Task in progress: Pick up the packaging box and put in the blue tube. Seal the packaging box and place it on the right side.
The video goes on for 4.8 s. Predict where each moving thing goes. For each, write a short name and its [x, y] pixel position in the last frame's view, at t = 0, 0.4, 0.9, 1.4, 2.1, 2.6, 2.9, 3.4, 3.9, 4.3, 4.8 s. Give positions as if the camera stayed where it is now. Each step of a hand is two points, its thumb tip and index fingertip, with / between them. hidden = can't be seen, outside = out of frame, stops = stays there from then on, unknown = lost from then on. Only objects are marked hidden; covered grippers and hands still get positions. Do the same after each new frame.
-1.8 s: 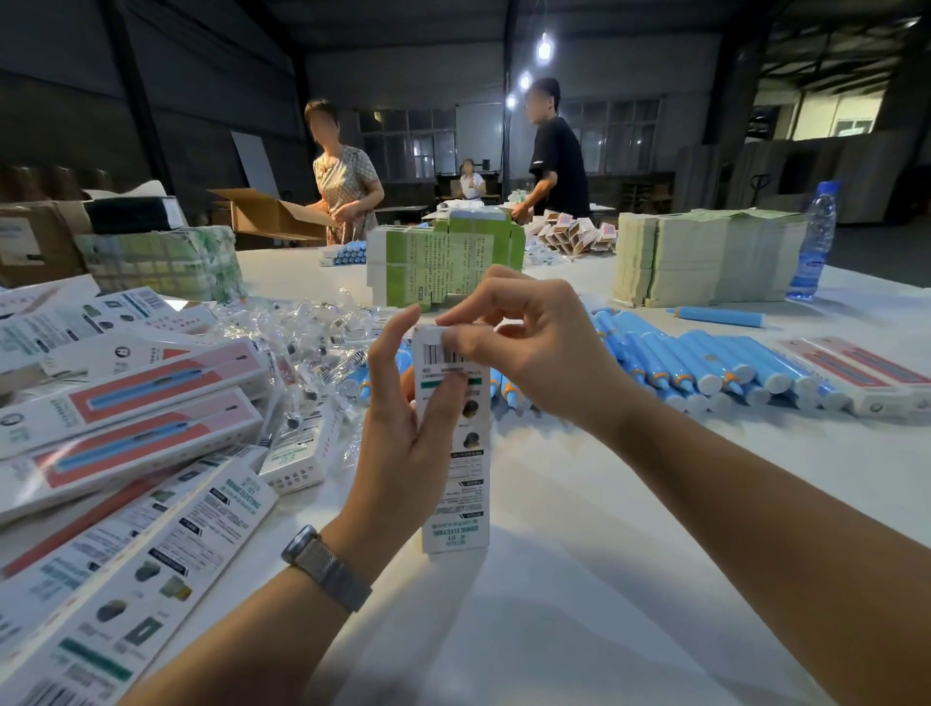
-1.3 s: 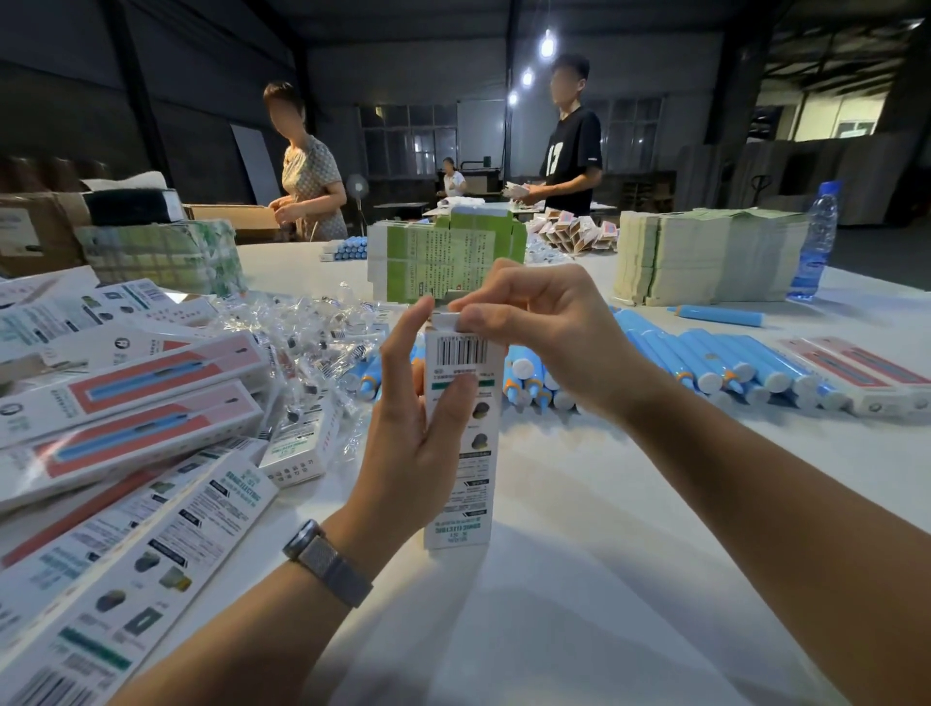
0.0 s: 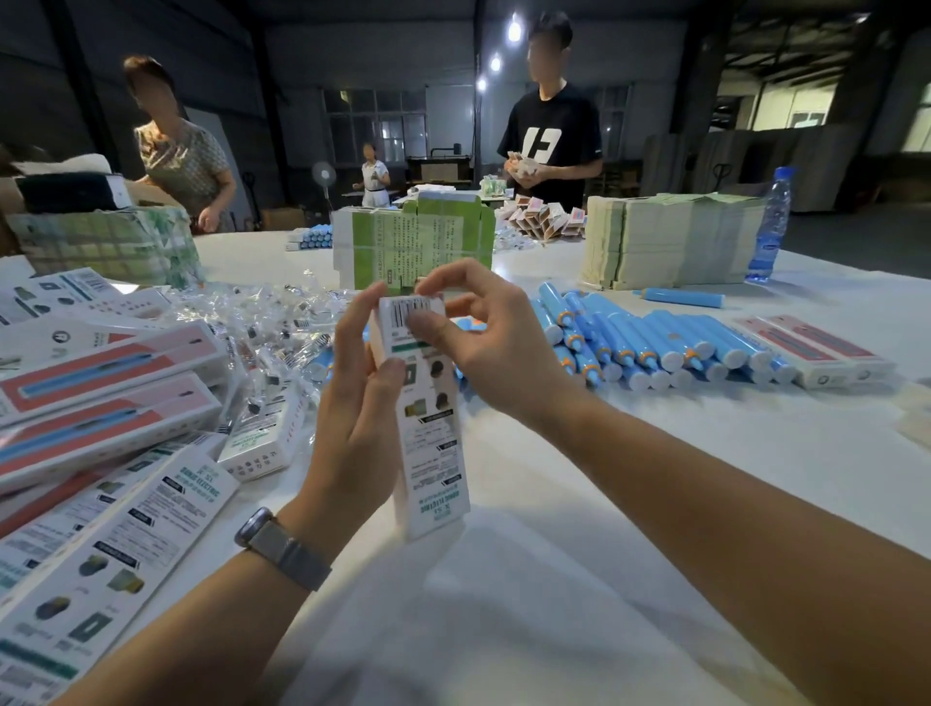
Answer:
white printed packaging box: [423, 416] [472, 385] outside [903, 415] stops
white printed packaging box: [263, 432] [263, 432] hidden hidden [213, 413] [315, 309] [422, 300] [380, 342] [427, 377] [418, 377] [445, 372]
blue tube: hidden hidden hidden hidden hidden hidden hidden hidden [543, 333] [543, 291] [520, 192]
left hand: [392, 356]/[386, 283] [403, 344]/[379, 302] unknown
right hand: [404, 313]/[414, 296] [419, 374]/[420, 275] [848, 440]/[842, 415] [712, 403]/[700, 386] [410, 364]/[398, 365] [414, 348]/[404, 344] [427, 307]/[446, 284] [464, 320]/[462, 317] [540, 373]/[532, 350] [554, 215]/[567, 202] [578, 92]/[598, 57]

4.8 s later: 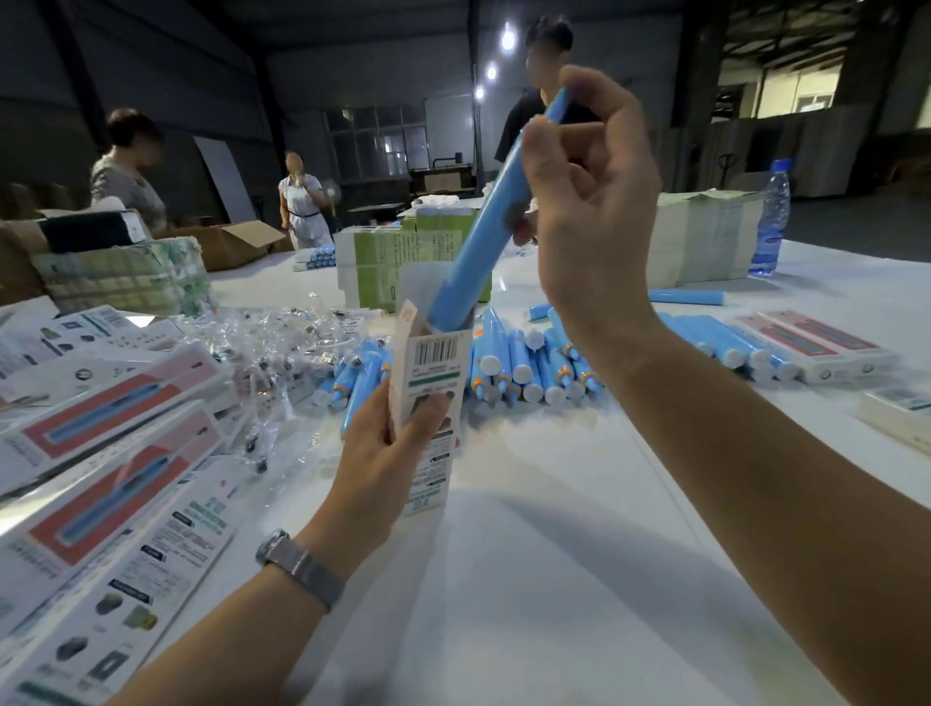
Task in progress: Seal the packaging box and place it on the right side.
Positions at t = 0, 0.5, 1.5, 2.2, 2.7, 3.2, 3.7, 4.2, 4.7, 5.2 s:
white printed packaging box: [428, 396] [366, 358] [407, 381] [424, 390] [412, 410] [418, 431] [420, 438] [424, 441] [421, 439] [425, 433]
left hand: [439, 399]/[449, 370] [379, 362]/[379, 353] [423, 380]/[427, 370] [442, 394]/[440, 375] [376, 356]/[362, 305] [397, 354]/[396, 332] [403, 358]/[363, 311] [407, 354]/[401, 332] [406, 352]/[399, 329] [411, 357]/[399, 314]
right hand: [540, 125]/[557, 89] [410, 303]/[408, 297] [459, 281]/[456, 205] [425, 313]/[436, 326] [419, 342]/[419, 300] [418, 347]/[413, 334] [417, 339]/[407, 322] [418, 345]/[409, 333] [414, 346]/[413, 338] [425, 323]/[422, 329]

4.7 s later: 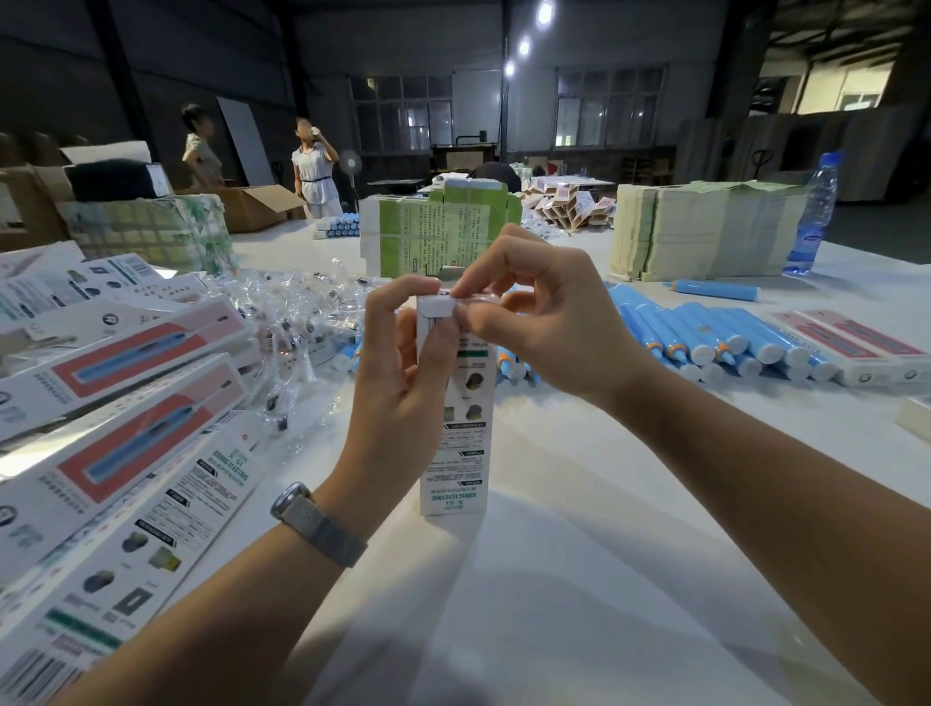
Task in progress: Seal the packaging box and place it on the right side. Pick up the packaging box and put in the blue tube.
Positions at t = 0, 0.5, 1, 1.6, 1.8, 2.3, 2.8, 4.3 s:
white printed packaging box: [457, 405] [461, 400] [456, 405] [465, 399] [491, 378] [905, 429] outside hidden
white printed packaging box: [119, 445] [119, 445] [119, 445] [119, 445] [119, 445] hidden hidden [358, 252]
left hand: [448, 314]/[443, 288] [451, 320]/[442, 274] [446, 318]/[435, 295] [440, 329]/[444, 263] [454, 333]/[431, 288] [477, 391]/[492, 356] [464, 382]/[476, 370] [356, 282]/[340, 196]
right hand: [455, 309]/[455, 300] [469, 285]/[466, 291] [461, 310]/[451, 287] [459, 308]/[459, 273] [450, 354]/[463, 261] [822, 369]/[808, 323] outside [426, 355]/[416, 343]

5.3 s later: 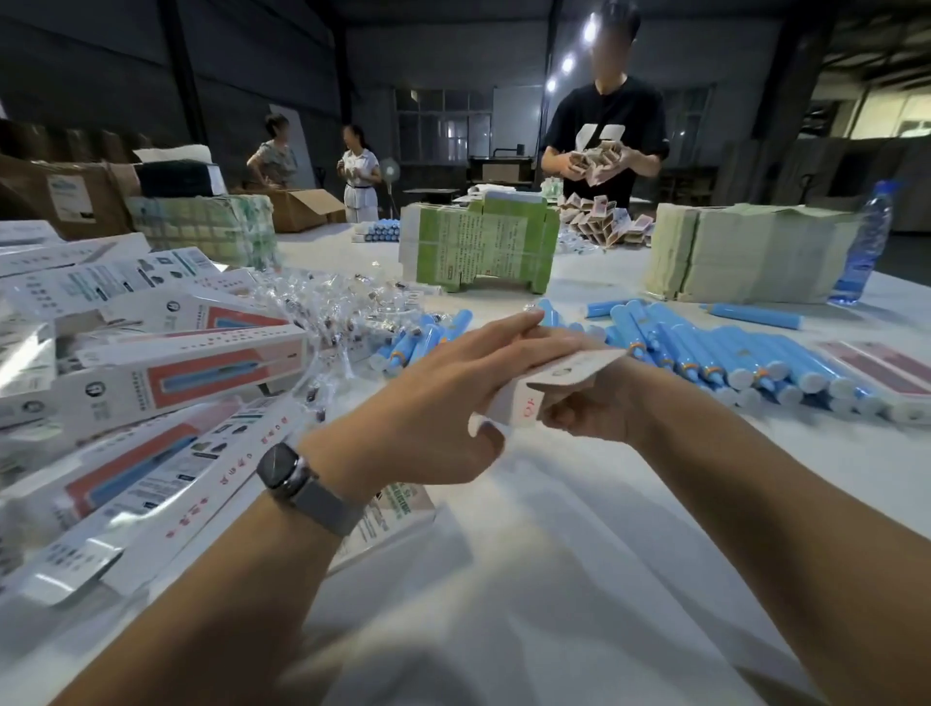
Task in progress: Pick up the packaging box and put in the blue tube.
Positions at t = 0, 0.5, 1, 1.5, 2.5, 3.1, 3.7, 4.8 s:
white printed packaging box: [550, 378] [511, 385] [507, 378] [484, 367] [416, 350] [332, 344] [347, 327] [451, 371]
blue tube: hidden [631, 349] [632, 333] [597, 267] hidden hidden hidden hidden
small clear accessory packet: hidden hidden hidden hidden hidden [400, 320] [412, 296] hidden
left hand: [491, 414]/[576, 334] [540, 381]/[521, 335] [532, 376]/[521, 342] [520, 383]/[519, 333] [457, 349]/[456, 303] [367, 315]/[337, 284] [389, 330]/[365, 299] [501, 363]/[479, 325]
right hand: [509, 350]/[517, 373] [609, 350]/[630, 328] [645, 348]/[645, 355] [665, 209]/[662, 208] [468, 300]/[452, 271] [400, 334]/[398, 308] [434, 263]/[417, 267] [467, 318]/[458, 280]

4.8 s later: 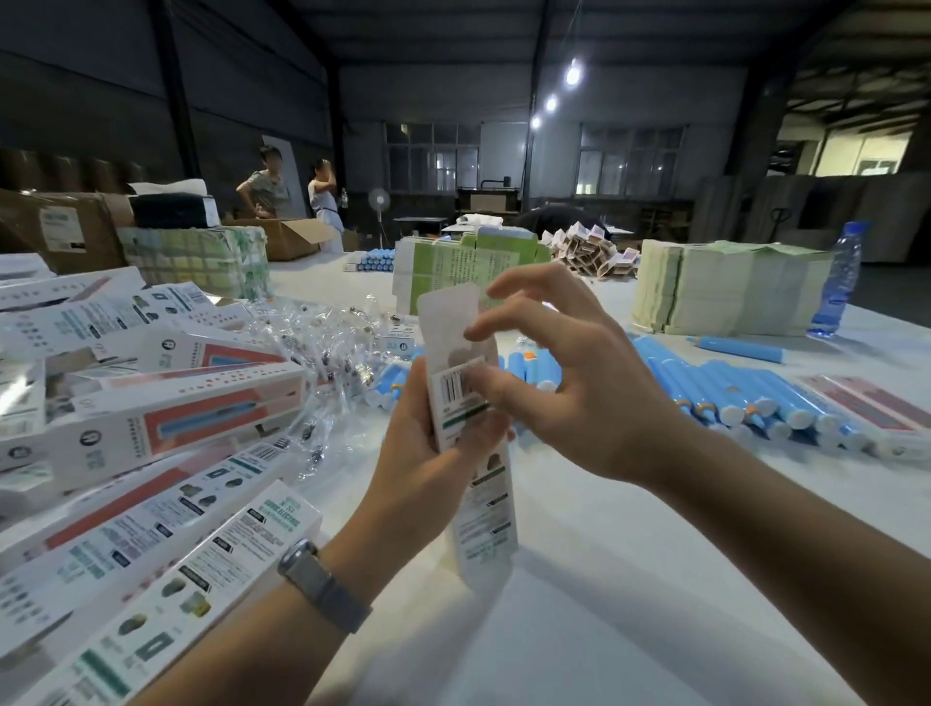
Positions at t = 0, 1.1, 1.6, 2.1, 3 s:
white printed packaging box: [470, 437] [528, 485] [527, 495] [535, 504] [541, 502]
left hand: [506, 411]/[482, 371] [490, 397]/[492, 375] [494, 395]/[483, 357] [509, 399]/[497, 376] [517, 414]/[517, 359]
right hand: [473, 368]/[464, 330] [514, 395]/[519, 362] [513, 399]/[525, 351] [512, 385]/[508, 376] [534, 375]/[519, 374]

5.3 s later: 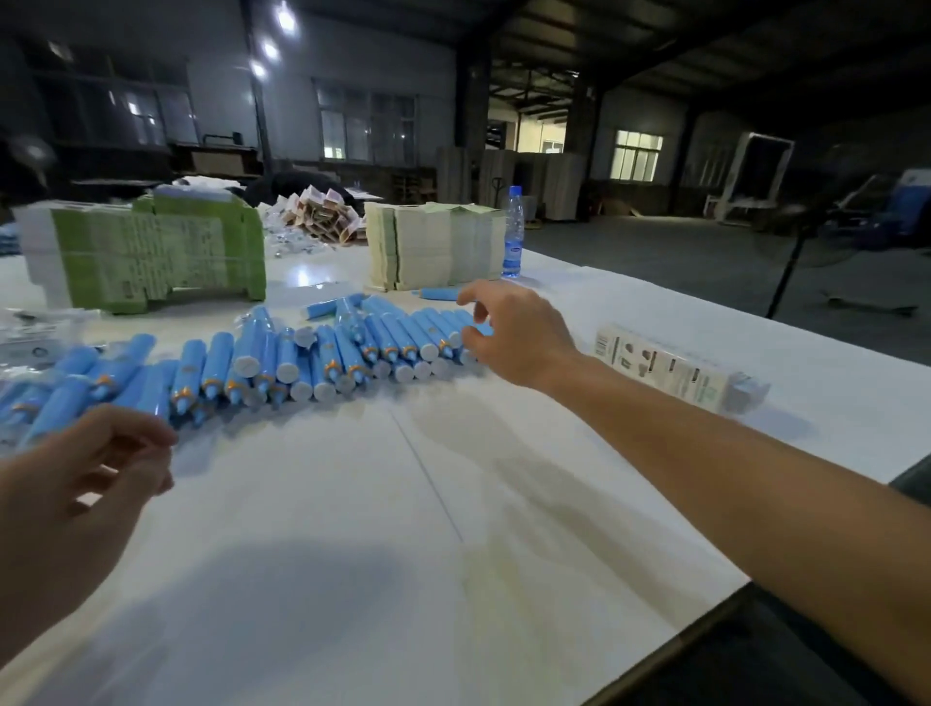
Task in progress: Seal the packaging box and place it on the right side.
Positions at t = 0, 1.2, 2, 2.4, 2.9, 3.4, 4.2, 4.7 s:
white printed packaging box: hidden outside [15, 403] [29, 413] [25, 409] [2, 407] [3, 390] outside
blue tube: hidden hidden hidden [229, 349] [200, 364] [137, 215] [22, 212] hidden
left hand: [137, 463]/[147, 446] outside [13, 371]/[44, 349] [49, 382]/[4, 390] [67, 407]/outside [48, 395]/outside [31, 398]/outside outside
right hand: [468, 324]/[459, 299] [59, 442]/outside [105, 370]/[73, 326] [224, 351]/[237, 349] [235, 375]/[235, 355] [96, 225]/[123, 194] [1, 266]/[34, 100] outside

